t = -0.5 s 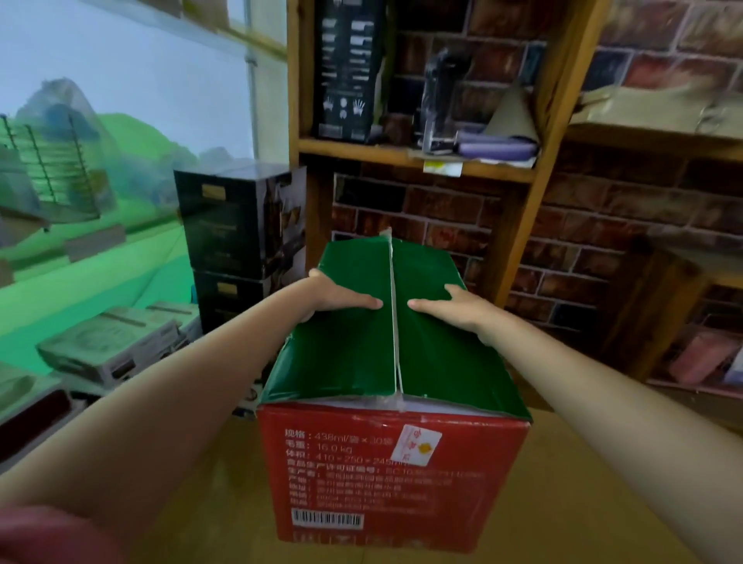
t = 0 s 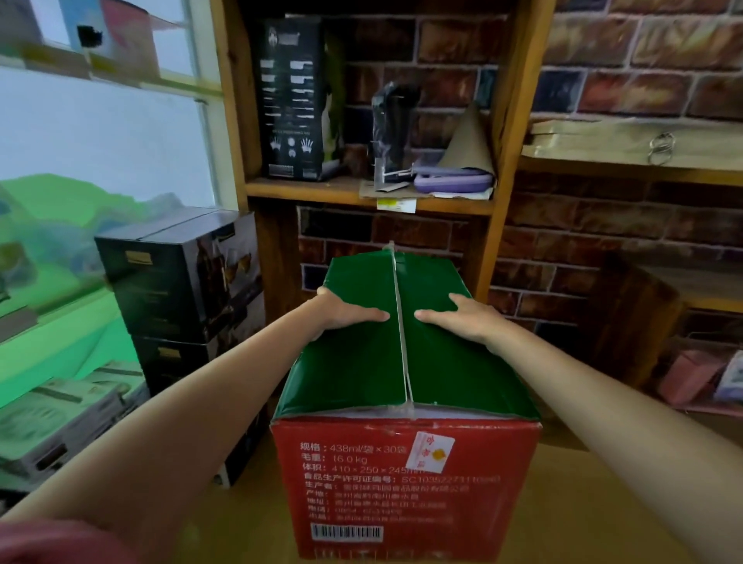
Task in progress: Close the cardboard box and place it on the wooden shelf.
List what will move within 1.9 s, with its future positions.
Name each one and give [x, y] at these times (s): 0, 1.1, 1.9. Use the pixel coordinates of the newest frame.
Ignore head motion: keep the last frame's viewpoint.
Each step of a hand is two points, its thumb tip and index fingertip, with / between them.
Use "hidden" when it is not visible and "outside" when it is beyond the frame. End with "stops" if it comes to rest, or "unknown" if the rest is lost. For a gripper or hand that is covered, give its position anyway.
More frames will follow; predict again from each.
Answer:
red cardboard box with green top: [405, 401] [402, 340] [405, 342]
left hand: [387, 311]/[320, 287] [394, 306]/[365, 294] [397, 313]/[374, 299]
right hand: [412, 308]/[449, 294] [403, 306]/[433, 302] [410, 310]/[432, 303]

